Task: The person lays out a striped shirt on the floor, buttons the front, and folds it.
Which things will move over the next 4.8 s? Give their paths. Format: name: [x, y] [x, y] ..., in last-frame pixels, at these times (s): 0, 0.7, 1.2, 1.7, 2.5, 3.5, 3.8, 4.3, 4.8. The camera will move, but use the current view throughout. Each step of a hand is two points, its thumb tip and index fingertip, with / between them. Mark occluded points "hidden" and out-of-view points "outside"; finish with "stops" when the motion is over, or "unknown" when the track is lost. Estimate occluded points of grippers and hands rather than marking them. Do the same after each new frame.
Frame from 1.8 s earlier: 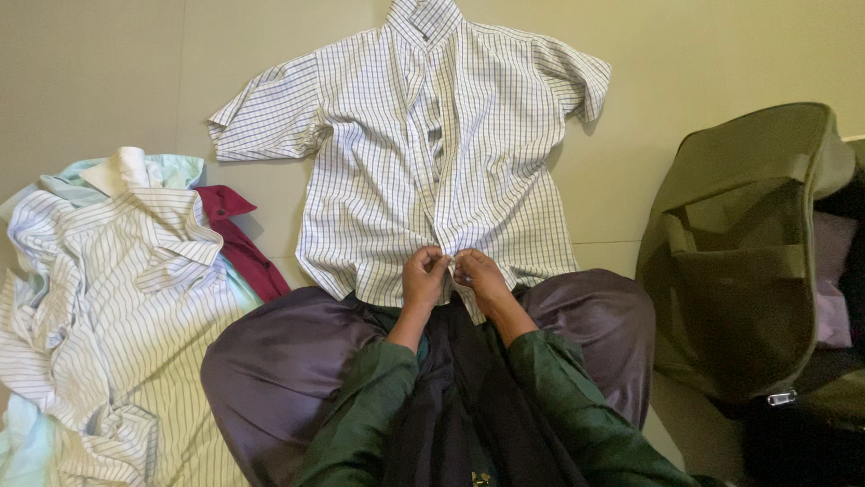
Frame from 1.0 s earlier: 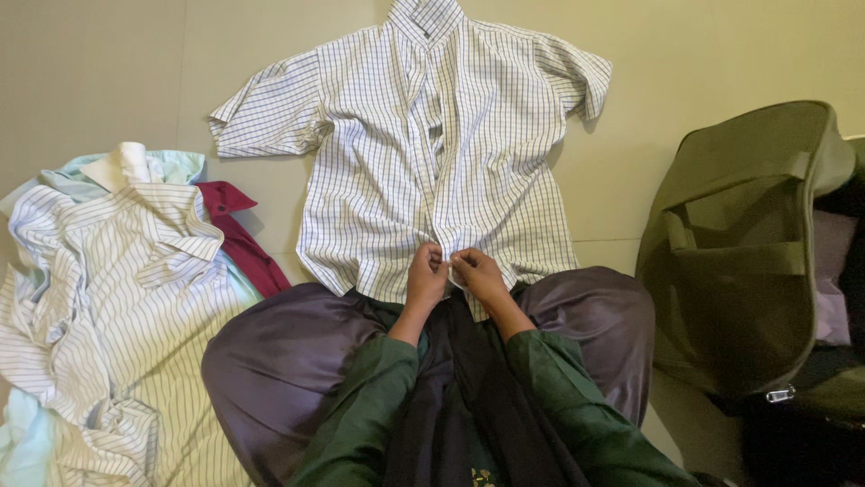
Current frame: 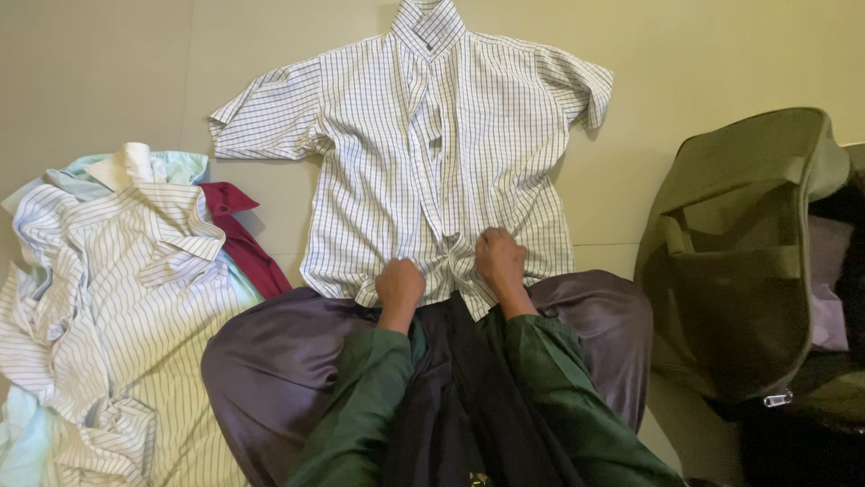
left hand: [414, 269]/[411, 272] [450, 246]/[445, 239] [449, 250]/[446, 244] [445, 242]/[441, 239] [445, 240]/[444, 239] [443, 240]/[442, 238] [442, 241]/[442, 239] [446, 238]/[443, 240] [441, 234]/[440, 238]
right hand: [481, 239]/[484, 238] [458, 244]/[463, 240] [460, 242]/[468, 242] [456, 240]/[457, 240] [453, 241]/[453, 239] [451, 244]/[450, 243] stops

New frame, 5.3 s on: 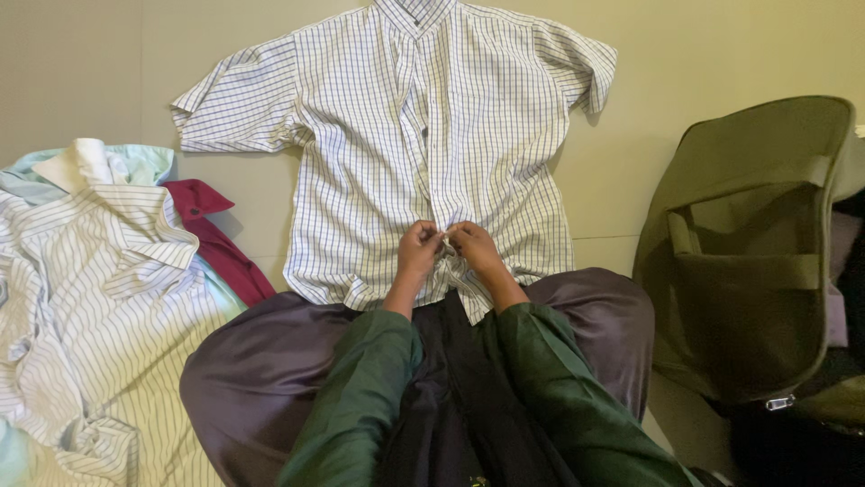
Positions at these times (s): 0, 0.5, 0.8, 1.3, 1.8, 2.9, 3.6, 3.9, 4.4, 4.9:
white checked short-sleeve shirt: [428, 152] [429, 157] [427, 161] [432, 171] stops
left hand: [440, 233]/[438, 232] [414, 238]/[422, 222] [416, 251]/[417, 239] [418, 256]/[414, 258] [433, 231]/[428, 224] [429, 221]/[428, 225] stops
right hand: [453, 233]/[449, 235] [476, 230]/[466, 211] [470, 236]/[470, 229] [453, 219]/[459, 218] [443, 230]/[444, 224] [442, 224]/[444, 217] [452, 218]/[441, 224] [442, 225]/[440, 228] [440, 228]/[442, 228] [435, 232]/[442, 231]

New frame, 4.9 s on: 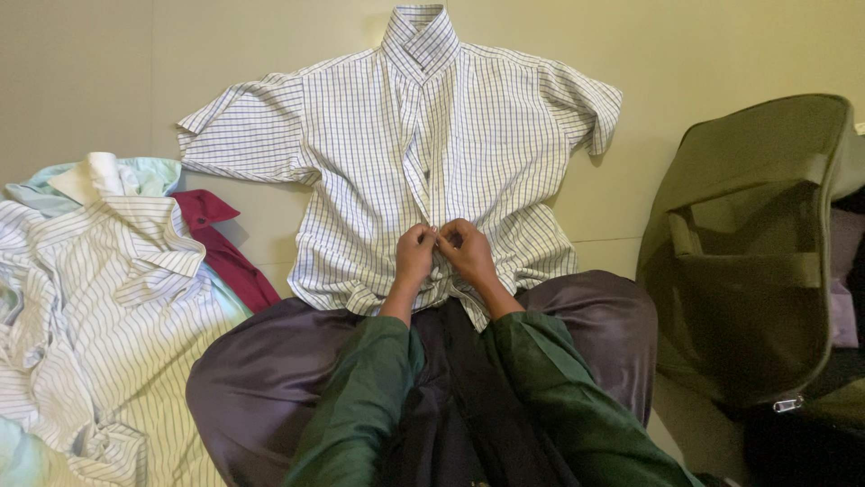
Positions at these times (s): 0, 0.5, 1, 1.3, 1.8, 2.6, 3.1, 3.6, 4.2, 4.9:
white checked short-sleeve shirt: [430, 176] [428, 177] [430, 179] [429, 190] stops
left hand: [434, 228]/[433, 238] [434, 228]/[436, 235] [404, 245]/[404, 223] [411, 248]/[407, 248] [422, 242]/[410, 226] [421, 237]/[415, 228] [424, 231]/[417, 226] [431, 234]/[426, 223] [428, 224]/[425, 222] [429, 223]/[426, 219]
right hand: [438, 239]/[445, 238] [450, 229]/[447, 230] [467, 235]/[470, 220] [474, 240]/[479, 240] [444, 216]/[448, 213] [434, 237]/[450, 232] [449, 224]/[451, 221] [441, 227]/[439, 227] [448, 221]/[447, 219] [441, 225]/[442, 220]

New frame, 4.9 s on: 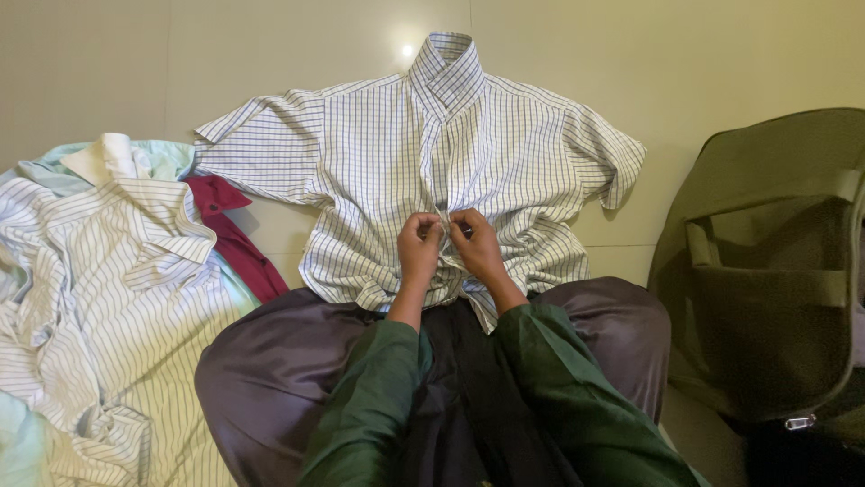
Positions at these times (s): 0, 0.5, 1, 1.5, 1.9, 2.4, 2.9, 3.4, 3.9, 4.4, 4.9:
white checked short-sleeve shirt: [441, 192] [439, 192] [438, 191] [440, 190] [440, 190] [438, 190] [437, 190] [438, 192] [439, 194] [438, 204] [440, 212]
left hand: [439, 223]/[436, 219] [437, 222]/[436, 220] [444, 224]/[440, 221] [441, 224]/[440, 219] [443, 221]/[440, 220] [438, 221]/[438, 220] [443, 220]/[440, 221] [439, 225]/[440, 220] [424, 244]/[422, 231] [427, 249]/[424, 245] [426, 221]/[414, 220]
right hand: [451, 225]/[452, 221] [450, 227]/[449, 223] [455, 221]/[450, 227] [447, 226]/[450, 227] [444, 228]/[454, 225] [441, 229]/[450, 225] [451, 224]/[451, 223] [453, 221]/[451, 223] [469, 232]/[477, 227] [478, 236]/[487, 242] [454, 211]/[459, 208]

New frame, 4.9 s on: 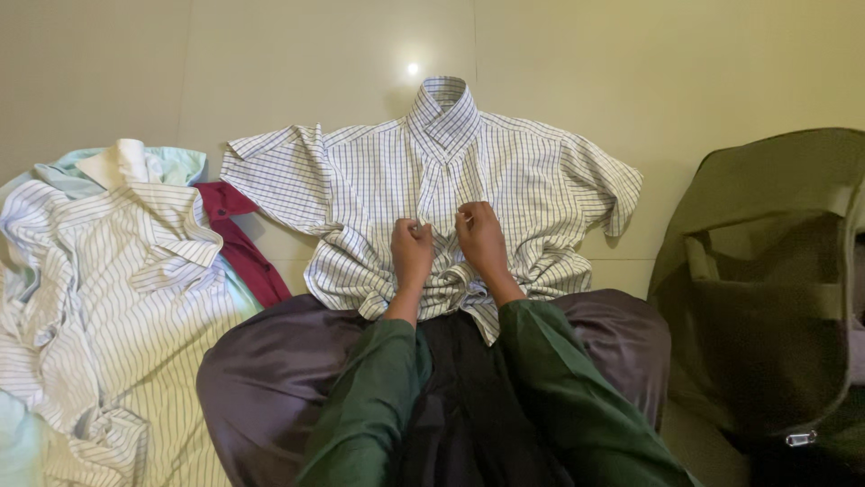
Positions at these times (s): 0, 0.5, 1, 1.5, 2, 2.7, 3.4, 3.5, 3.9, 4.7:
left hand: [429, 225]/[417, 225] [430, 226]/[427, 225] [435, 227]/[432, 221] [443, 224]/[442, 223] [447, 224]/[443, 221] [444, 223]/[440, 227] [443, 228]/[440, 227] [442, 227]/[441, 227] [439, 221]/[430, 223] [437, 223]/[436, 230]
right hand: [457, 215]/[462, 212] [467, 234]/[480, 225] [473, 226]/[476, 226] [460, 223]/[458, 222] [454, 225]/[452, 224] [457, 224]/[451, 228] [450, 230]/[451, 229] stops

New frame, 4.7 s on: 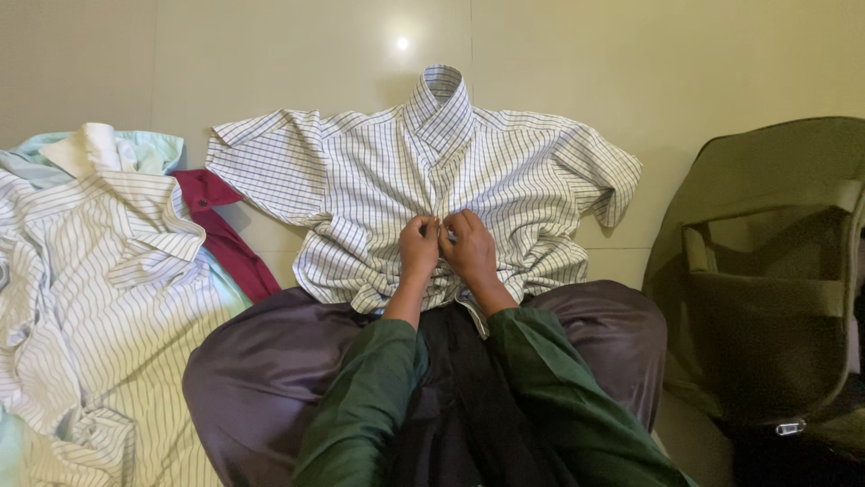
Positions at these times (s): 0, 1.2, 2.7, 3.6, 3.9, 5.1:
left hand: [435, 218]/[434, 225] [434, 220]/[434, 219] [426, 234]/[426, 228] [411, 218]/[409, 221] [414, 216]/[410, 214] [437, 219]/[433, 209]
right hand: [442, 227]/[449, 226] [459, 218]/[456, 215] [454, 226]/[463, 218] [470, 215]/[473, 214] [473, 210]/[473, 210] [464, 211]/[464, 207]

